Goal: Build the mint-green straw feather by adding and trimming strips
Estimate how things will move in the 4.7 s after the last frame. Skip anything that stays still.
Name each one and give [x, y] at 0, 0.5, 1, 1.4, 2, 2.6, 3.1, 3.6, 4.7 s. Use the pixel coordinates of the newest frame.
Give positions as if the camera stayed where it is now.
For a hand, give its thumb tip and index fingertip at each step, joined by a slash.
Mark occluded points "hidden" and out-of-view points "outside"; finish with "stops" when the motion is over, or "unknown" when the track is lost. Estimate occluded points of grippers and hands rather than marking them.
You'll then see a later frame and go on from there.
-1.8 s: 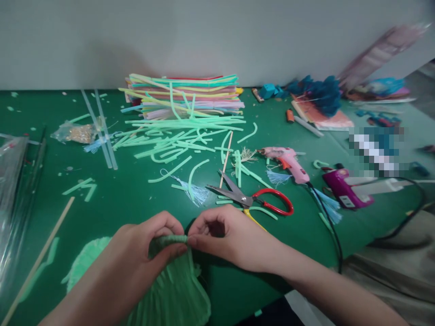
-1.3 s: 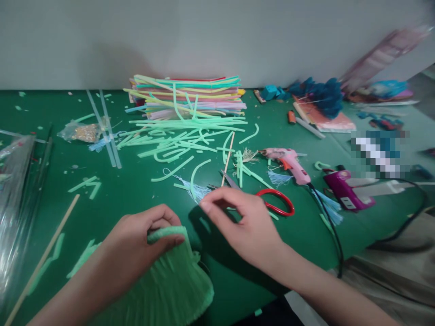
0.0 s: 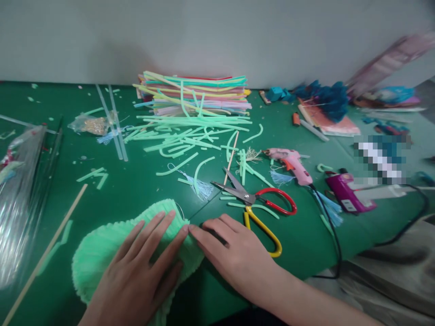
mint-green pipe-cleaner feather: [133, 258] [133, 257] [132, 257] [131, 258] [134, 258] [149, 264] [174, 261] [203, 271] [211, 293]
left hand: [173, 261]/[189, 230] [175, 259]/[193, 232] [175, 259]/[194, 237] [174, 260]/[194, 236] [183, 258]/[194, 235] [177, 246]/[175, 203] [169, 207]/[156, 209] [201, 231]/[194, 230] [211, 263]/[211, 265]
right hand: [207, 241]/[194, 231] [215, 254]/[206, 246] [213, 254]/[208, 250] [214, 249]/[210, 247] [207, 248]/[207, 248] [207, 255]/[202, 245] [224, 242]/[215, 228] [215, 244]/[215, 239] [229, 264]/[224, 251]

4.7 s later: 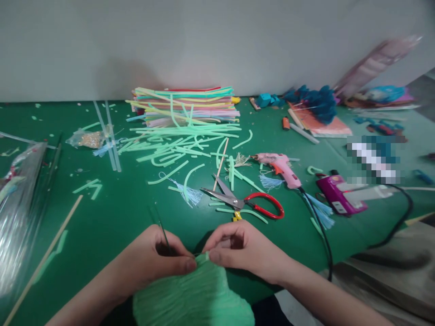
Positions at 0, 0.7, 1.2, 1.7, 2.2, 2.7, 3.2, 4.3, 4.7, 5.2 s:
mint-green pipe-cleaner feather: [192, 297] [191, 307] [192, 302] [190, 311] [189, 315] [191, 316] [189, 311] [186, 309] stops
left hand: [195, 268]/[195, 271] [201, 269]/[198, 272] [185, 276]/[173, 269] [194, 263]/[186, 264] [196, 265]/[188, 264] [196, 267]/[189, 262] [194, 261]/[185, 266] [192, 266]/[199, 255] [196, 264]/[195, 262] [200, 265]/[196, 266]
right hand: [208, 268]/[206, 257] [206, 273]/[204, 261] [206, 255]/[207, 250] [201, 255]/[200, 255] [205, 261]/[200, 258] [203, 262]/[201, 260] [199, 260]/[201, 259] [207, 248]/[203, 254] [205, 254]/[202, 259] [201, 258]/[203, 263]

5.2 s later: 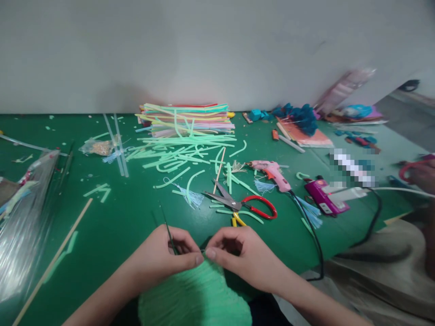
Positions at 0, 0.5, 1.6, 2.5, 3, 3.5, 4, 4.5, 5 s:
mint-green pipe-cleaner feather: [194, 297] [193, 290] [196, 282] [194, 290] stops
pink hot glue gun: [271, 171] [271, 171] [286, 161] [252, 221] [245, 218] [244, 216] [244, 216] [243, 216] [246, 198]
left hand: [205, 258]/[201, 261] [204, 253]/[199, 250] [200, 253]/[201, 241] [201, 252]/[201, 245] [201, 253]/[196, 250] [201, 254]/[196, 250] [201, 252]/[196, 250] [200, 252]/[195, 250] [199, 255]/[196, 246]
right hand: [206, 250]/[207, 257] [234, 209]/[231, 212] [280, 173]/[295, 167] [251, 222]/[250, 213] [247, 219]/[246, 212] [247, 218]/[247, 213] [247, 216]/[246, 211] [248, 217]/[246, 212] [250, 206]/[255, 196]

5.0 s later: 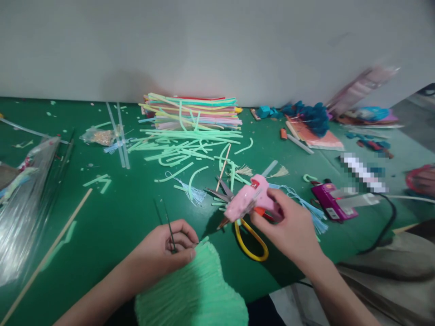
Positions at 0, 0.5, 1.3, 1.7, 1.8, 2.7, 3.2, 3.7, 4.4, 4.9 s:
mint-green pipe-cleaner feather: [190, 292] [191, 289] [191, 291] [191, 293] [191, 293] [189, 299] [192, 300] [189, 294] [183, 299] [185, 300]
pink hot glue gun: [251, 199] [289, 174] stops
left hand: [199, 255]/[196, 246] [199, 256]/[195, 254] [202, 255]/[198, 252] [203, 246]/[197, 257] [202, 245]/[196, 257] [202, 245]/[195, 258] [201, 251]/[196, 262] [199, 249]/[194, 255] [198, 254]/[194, 258] [197, 257]/[187, 260]
right hand: [254, 208]/[261, 197] [285, 178]/[297, 177] [205, 237]/[206, 247] [211, 242]/[207, 250] [210, 245]/[207, 251] [204, 252]/[206, 251] [210, 257]/[210, 259] [205, 257]/[209, 255] [197, 264]/[198, 252] [201, 259]/[202, 259]

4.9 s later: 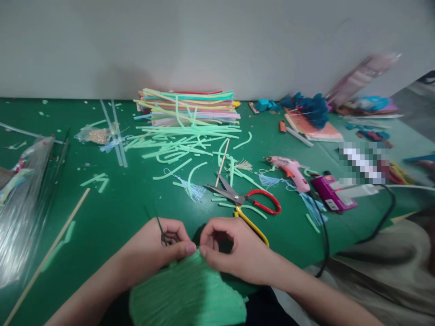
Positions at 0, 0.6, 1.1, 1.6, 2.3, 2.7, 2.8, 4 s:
mint-green pipe-cleaner feather: [187, 293] [194, 297] [200, 305] [201, 300] [202, 301] [203, 301] [204, 301] [202, 306]
left hand: [198, 252]/[188, 255] [193, 268]/[189, 264] [196, 261]/[190, 263] [199, 254]/[191, 254] [198, 256]/[192, 256] [201, 256]/[196, 252] [203, 254]/[196, 252] [164, 261]/[158, 278]
right hand: [201, 253]/[203, 252] [207, 252]/[211, 250] [204, 262]/[206, 257] [203, 250]/[212, 252] [204, 256]/[208, 253] [205, 248]/[203, 247] [212, 236]/[209, 245] [217, 239]/[218, 248]

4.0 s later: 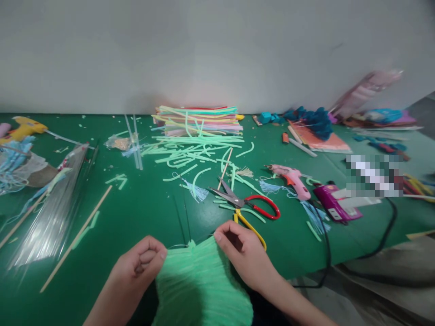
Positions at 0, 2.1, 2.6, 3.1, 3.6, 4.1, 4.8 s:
mint-green pipe-cleaner feather: [199, 288] [185, 249] [183, 253] [181, 257] [179, 262] [180, 261] [185, 264]
red-and-yellow-handled scissors: [239, 204] [218, 221] [211, 217] [211, 222] [211, 224] [213, 223] [217, 219]
left hand: [169, 246]/[163, 263] [156, 254]/[173, 227] unknown
right hand: [215, 232]/[216, 242] [235, 244]/[225, 210] [222, 240]/[220, 208] [222, 245]/[219, 213] [224, 248]/[218, 215] [225, 241]/[221, 215] [227, 224]/[220, 212]

